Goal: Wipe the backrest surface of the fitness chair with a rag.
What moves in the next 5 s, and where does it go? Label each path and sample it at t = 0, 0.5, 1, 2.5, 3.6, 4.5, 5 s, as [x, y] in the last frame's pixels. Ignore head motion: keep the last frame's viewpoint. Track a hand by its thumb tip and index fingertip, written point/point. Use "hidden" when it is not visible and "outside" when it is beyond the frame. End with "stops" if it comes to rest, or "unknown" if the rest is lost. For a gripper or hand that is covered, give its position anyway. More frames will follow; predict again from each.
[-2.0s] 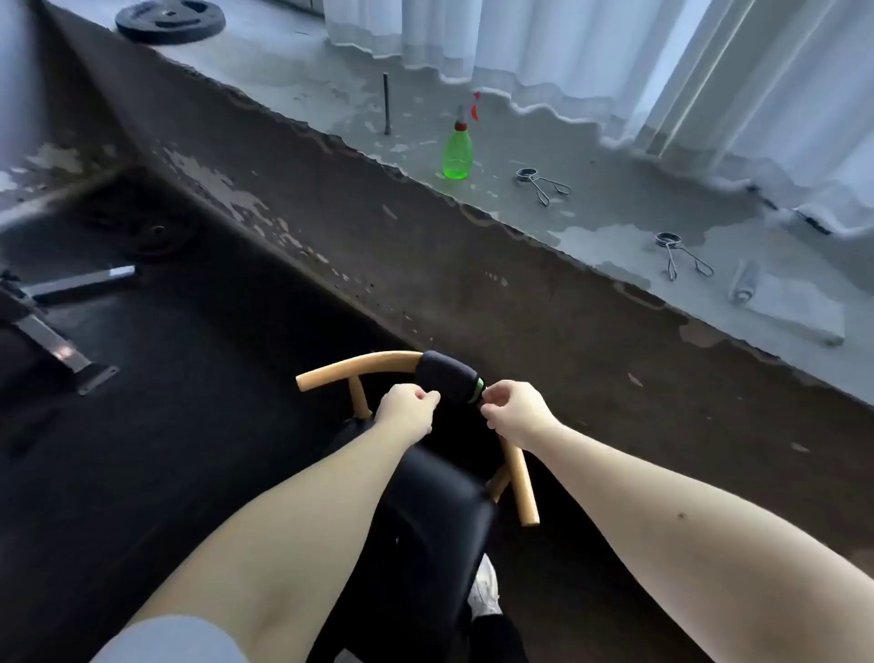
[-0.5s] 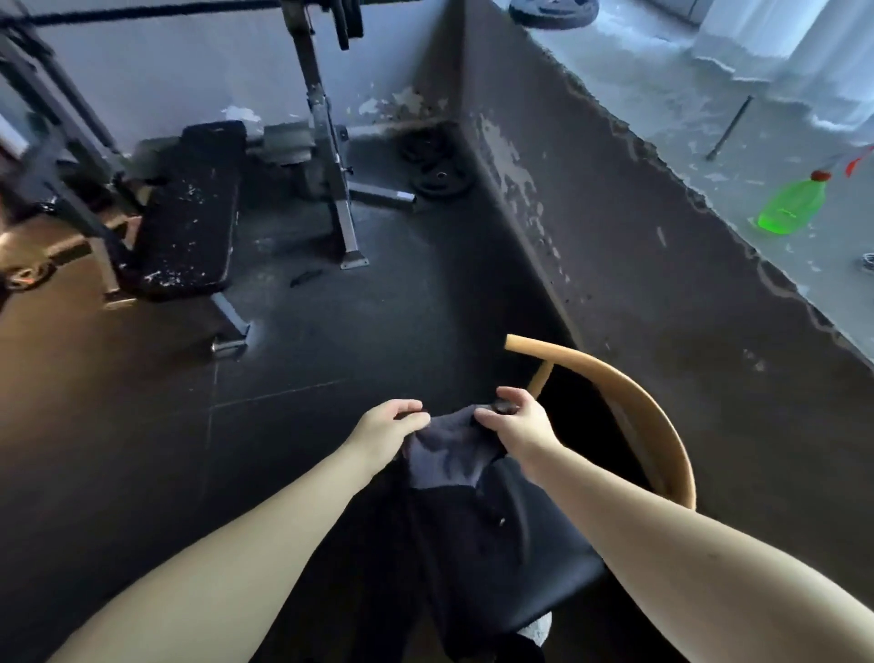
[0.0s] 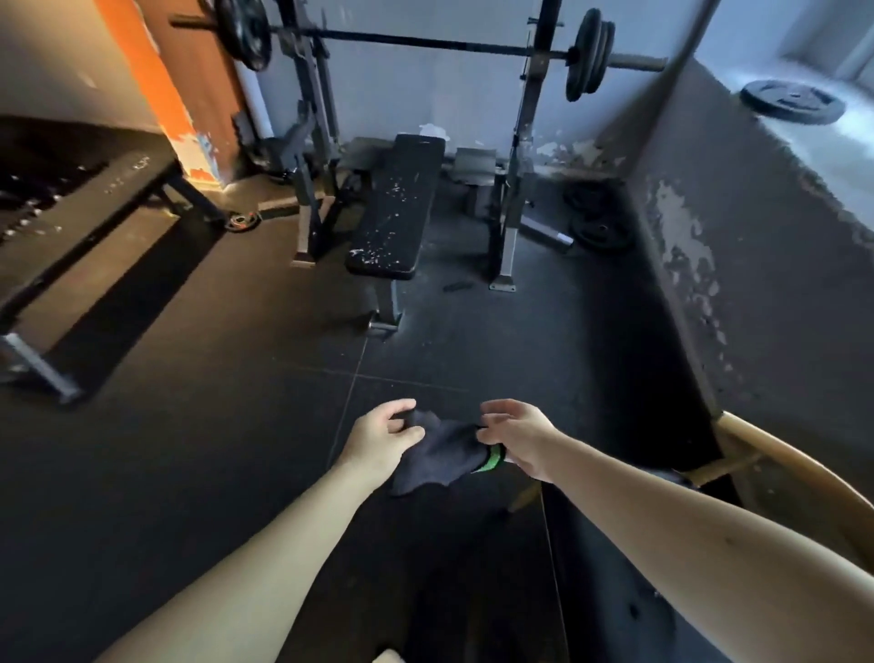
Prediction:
dark gray rag with green trim: [442, 452] [426, 311] [437, 220] [458, 98] [438, 129] [448, 142] [436, 142]
left hand: [421, 433]/[419, 404] [429, 296]/[422, 265] [417, 203]/[411, 192] [449, 101]/[444, 100] [431, 129]/[431, 129] [434, 154]/[424, 148] [426, 156]/[414, 148]
right hand: [477, 436]/[480, 410] [451, 342]/[440, 347] [452, 206]/[456, 213] [461, 91]/[463, 92] [436, 128]/[436, 127] [449, 140]/[449, 138] [435, 144]/[434, 142]

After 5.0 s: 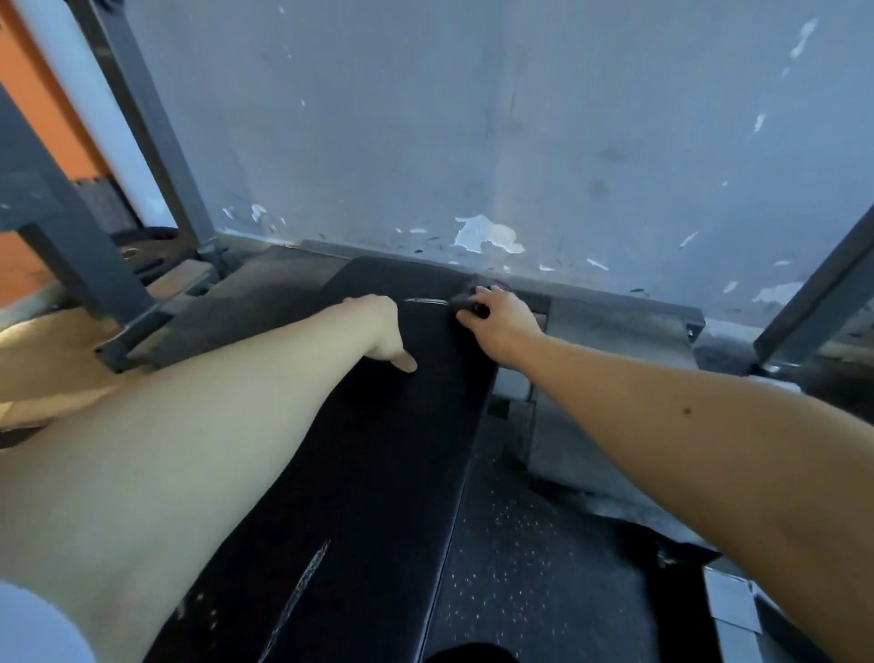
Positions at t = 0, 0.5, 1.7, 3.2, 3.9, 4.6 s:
dark gray rag with green trim: [467, 303] [453, 298] [468, 321] [422, 268] [377, 295] [355, 290]
left hand: [416, 368]/[381, 318] [408, 364]/[370, 323] [385, 363]/[365, 319] [387, 363]/[351, 316] stops
right hand: [461, 313]/[461, 301] [452, 317]/[445, 304] [471, 347]/[464, 334] [419, 276]/[412, 269] [384, 312]/[373, 296] [366, 308]/[346, 292]

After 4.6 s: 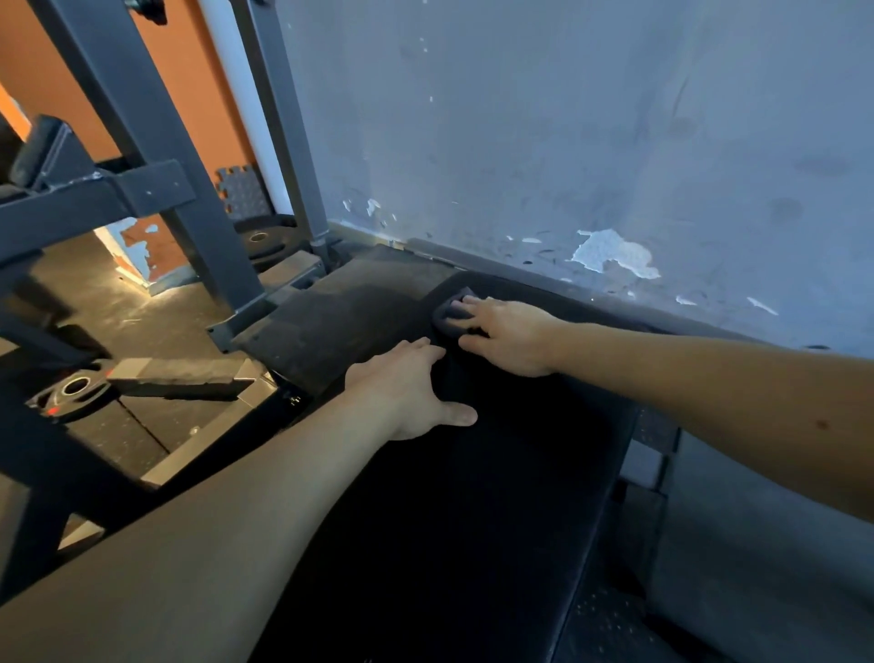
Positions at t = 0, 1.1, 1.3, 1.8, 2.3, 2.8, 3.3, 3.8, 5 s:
dark gray rag with green trim: [453, 312] [434, 310] [473, 307] [489, 366] [539, 397] [573, 392] [584, 385] [579, 489] [478, 384]
left hand: [477, 414]/[444, 344] [475, 416]/[427, 351] [475, 417]/[429, 354] [477, 414]/[429, 351] [517, 451]/[467, 405] [502, 474]/[476, 409] [501, 472]/[473, 408] [440, 477]/[426, 428] [364, 500]/[378, 468]
right hand: [462, 336]/[443, 312] [437, 323]/[426, 305] [485, 324]/[465, 304] [505, 396]/[483, 369] [536, 438]/[525, 401] [563, 425]/[554, 389] [578, 412]/[569, 385] [588, 420]/[573, 434] [477, 415]/[470, 378]

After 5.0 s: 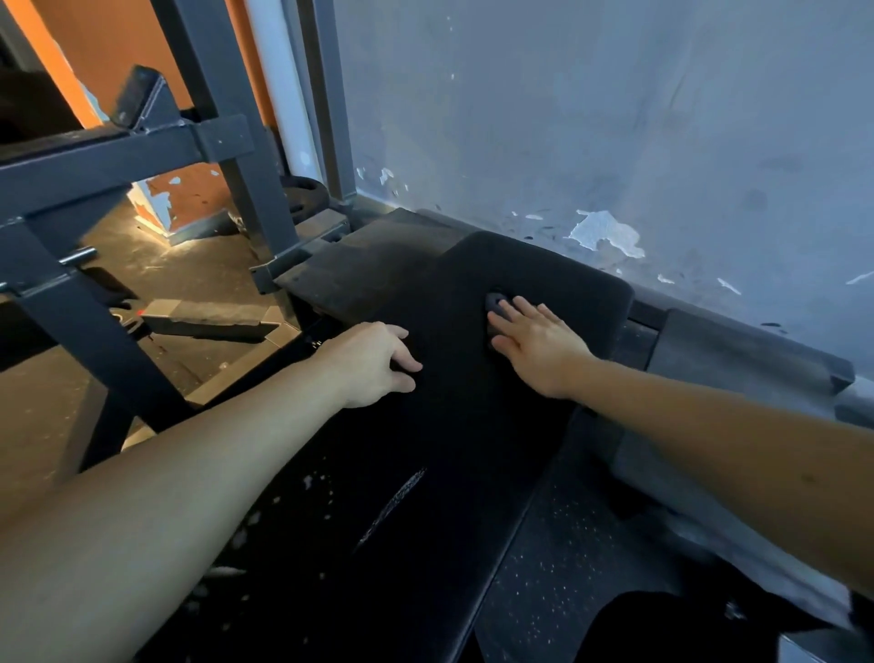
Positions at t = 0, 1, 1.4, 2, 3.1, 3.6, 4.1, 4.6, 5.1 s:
dark gray rag with green trim: [497, 310] [405, 332] [427, 265] [399, 288] [458, 329] [511, 363] [517, 381] [492, 388] [433, 379]
left hand: [414, 382]/[421, 364] [392, 387]/[359, 341] [389, 384]/[353, 342] [375, 387]/[353, 341] [367, 397]/[352, 353] [375, 408]/[356, 356] stops
right hand: [497, 331]/[490, 308] [422, 356]/[404, 327] [426, 283]/[423, 270] [402, 300]/[391, 280] [460, 352]/[453, 322] [517, 392]/[508, 357] [520, 420]/[513, 379] [494, 423]/[483, 383] [432, 411]/[425, 372]

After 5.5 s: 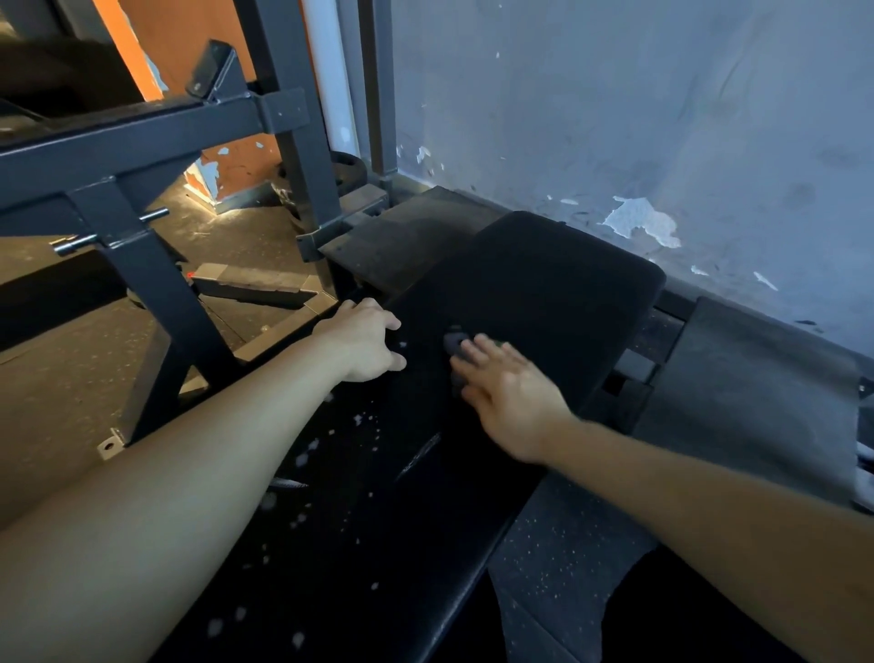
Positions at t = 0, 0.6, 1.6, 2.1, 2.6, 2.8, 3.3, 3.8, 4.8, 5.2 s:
dark gray rag with green trim: [457, 346] [425, 311] [378, 350] [396, 385] [456, 413] [518, 387] [489, 412] [424, 419] [311, 365] [327, 342]
left hand: [407, 358]/[397, 318] [365, 361]/[357, 327] [357, 366]/[348, 328] [360, 370]/[346, 335] [381, 369]/[366, 336] [381, 369]/[367, 335] [379, 372]/[365, 337] [362, 377]/[349, 351] [263, 406]/[260, 401] [247, 416]/[247, 406]
right hand: [467, 380]/[453, 347] [434, 331]/[422, 306] [398, 369]/[375, 346] [414, 418]/[391, 387] [474, 466]/[453, 428] [524, 430]/[512, 395] [487, 474]/[475, 431] [425, 481]/[412, 438] [310, 398]/[302, 362] [324, 368]/[318, 342]

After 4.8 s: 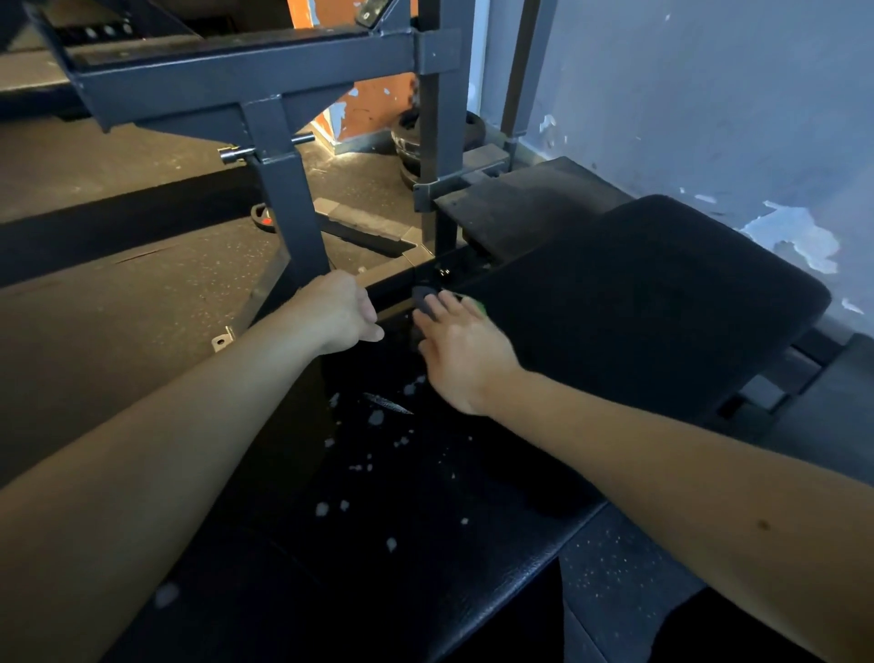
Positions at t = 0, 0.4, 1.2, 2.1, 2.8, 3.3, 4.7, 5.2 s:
dark gray rag with green trim: [430, 303] [446, 286] [441, 316] [530, 311] [585, 556] outside [438, 495] [444, 508]
left hand: [379, 332]/[377, 326] [364, 337]/[367, 328] [384, 341]/[384, 320] [506, 286]/[484, 296] [600, 594]/[543, 574] [424, 645]/[448, 604] [363, 602]/[346, 495] [356, 602]/[352, 495]
right hand: [424, 334]/[420, 300] [440, 310]/[436, 285] [445, 345]/[428, 326] [549, 300]/[576, 267] [610, 539]/[563, 516] [574, 613]/[578, 575] [444, 555]/[436, 495] [439, 592]/[448, 518]

